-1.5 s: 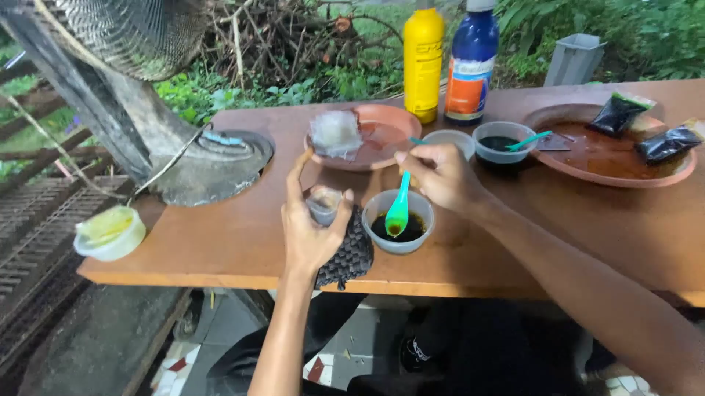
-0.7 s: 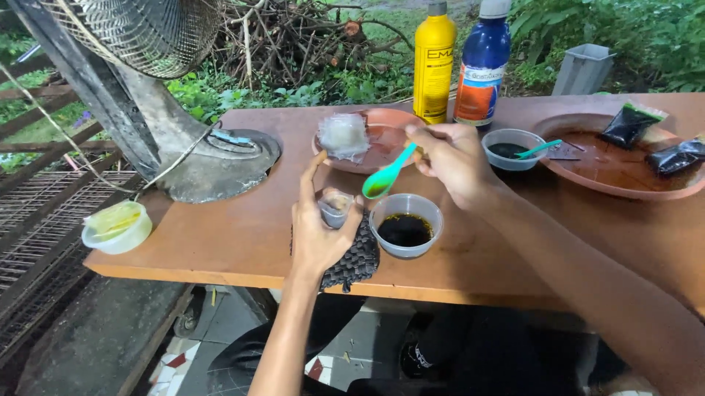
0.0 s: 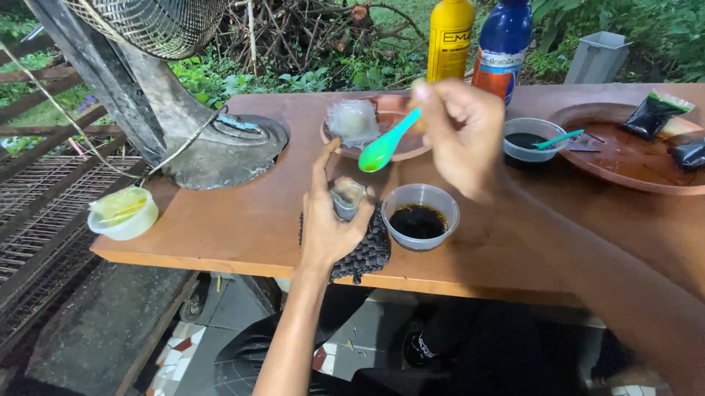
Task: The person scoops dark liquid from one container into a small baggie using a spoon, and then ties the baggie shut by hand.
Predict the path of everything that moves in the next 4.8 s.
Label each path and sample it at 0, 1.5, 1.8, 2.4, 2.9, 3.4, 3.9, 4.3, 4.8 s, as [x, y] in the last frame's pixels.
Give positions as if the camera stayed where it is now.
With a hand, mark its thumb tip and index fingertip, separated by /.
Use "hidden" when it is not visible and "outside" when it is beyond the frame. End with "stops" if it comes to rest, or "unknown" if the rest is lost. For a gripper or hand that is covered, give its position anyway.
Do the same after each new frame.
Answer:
green plastic spoon: [388, 143] [420, 190] [419, 176] [369, 155] [373, 152] [419, 195] [417, 204] stops
right hand: [421, 90]/[406, 108] [425, 144]/[425, 158] [428, 133]/[426, 146] [387, 99]/[382, 105] [394, 97]/[387, 114] [423, 141]/[420, 157] [412, 157]/[411, 170] stops

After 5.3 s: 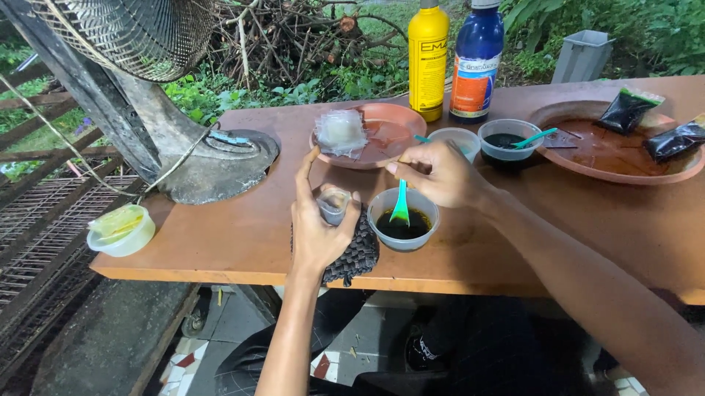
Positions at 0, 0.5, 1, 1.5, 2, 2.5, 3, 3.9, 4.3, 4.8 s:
green plastic spoon: [401, 205] [396, 213] [393, 209] [394, 212] [400, 200] [406, 186] [387, 163] [406, 179] [398, 200] [402, 192]
left hand: [355, 200]/[320, 151] [353, 199]/[316, 150] [354, 200]/[314, 151] [351, 200]/[313, 151] [348, 198]/[309, 150] [347, 198]/[305, 150] [355, 200]/[315, 148] [355, 200]/[318, 149] [358, 195]/[318, 153] [361, 196]/[324, 153]
right hand: [391, 165]/[392, 176] [378, 177]/[382, 185] [384, 182]/[380, 181] [386, 183]/[392, 193] [394, 170]/[402, 179] [408, 145]/[412, 159] [401, 124]/[400, 136] [413, 130]/[418, 150] [397, 161]/[401, 175] [407, 152]/[406, 160]

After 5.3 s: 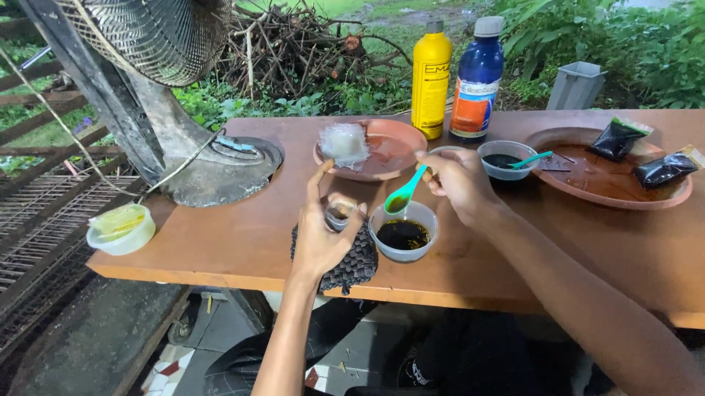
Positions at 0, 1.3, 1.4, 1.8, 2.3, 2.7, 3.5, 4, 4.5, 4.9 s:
green plastic spoon: [407, 190] [388, 175] [404, 184] [409, 219] [411, 221] [416, 199] [349, 192] [409, 197] [408, 222] [408, 224]
right hand: [419, 157]/[420, 167] [403, 130]/[399, 148] [419, 138]/[417, 159] [410, 169]/[410, 182] [407, 179]/[406, 188] [418, 160]/[421, 171] [353, 149]/[355, 167] [414, 151]/[415, 168] [399, 178]/[399, 193] [398, 183]/[398, 195]

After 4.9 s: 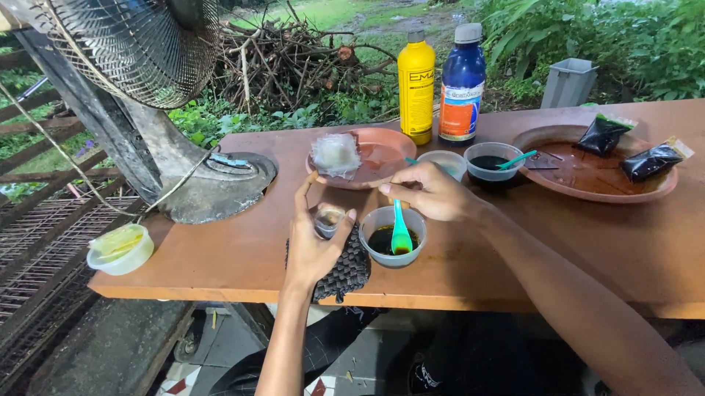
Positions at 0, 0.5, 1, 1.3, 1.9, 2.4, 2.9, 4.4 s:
green plastic spoon: [399, 229] [402, 213] [398, 203] [397, 204] [376, 185] [329, 198] [396, 190] [402, 215]
right hand: [387, 189]/[387, 201] [398, 173]/[396, 185] [398, 164]/[403, 176] [397, 164]/[403, 176] [386, 146]/[386, 155] [335, 152]/[336, 166] [404, 140]/[405, 162] [388, 175]/[392, 191]

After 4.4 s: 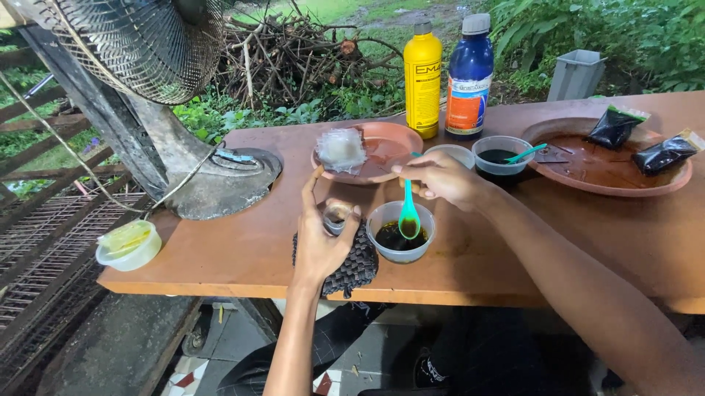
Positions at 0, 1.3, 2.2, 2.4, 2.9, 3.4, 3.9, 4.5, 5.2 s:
green plastic spoon: [409, 210] [338, 188] [392, 235] stops
left hand: [357, 215]/[323, 171] [357, 213]/[321, 172] [370, 221]/[317, 171] [357, 208]/[314, 168] [282, 203]/[291, 174] [275, 195]/[298, 175] [277, 185]/[314, 165] [288, 182]/[331, 170] [293, 176]/[330, 165]
right hand: [395, 170]/[399, 186] [360, 143]/[352, 155] [390, 169]/[395, 154] [352, 219]/[345, 200] [338, 227]/[336, 217] [344, 216]/[340, 215] [337, 209]/[335, 208] [345, 217]/[338, 216] [339, 218]/[334, 220]

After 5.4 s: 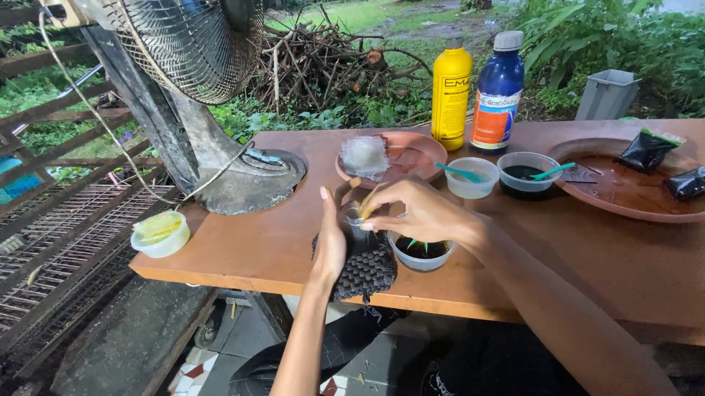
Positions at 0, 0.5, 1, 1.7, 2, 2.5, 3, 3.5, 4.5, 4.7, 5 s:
green plastic spoon: [419, 243] [419, 243] [419, 243] [419, 243] [419, 243] [426, 227] [430, 214] [433, 221] [424, 194] [409, 190] [391, 191]
left hand: [322, 179]/[355, 168] [323, 181]/[356, 171] [318, 180]/[363, 177] [328, 183]/[374, 184] [323, 188]/[383, 183] [342, 185]/[379, 186] [334, 191]/[383, 192] [328, 194]/[385, 196] [327, 190]/[358, 199] [324, 195]/[349, 200] [318, 191]/[356, 180]
right hand: [365, 227]/[359, 224] [361, 235]/[361, 230] [354, 232]/[358, 230] [413, 192]/[417, 189] [421, 205]/[424, 200] [410, 215]/[414, 215] [428, 189]/[426, 195] [423, 200]/[426, 203] [428, 169]/[430, 176] [418, 162]/[419, 169] [393, 161]/[393, 167]

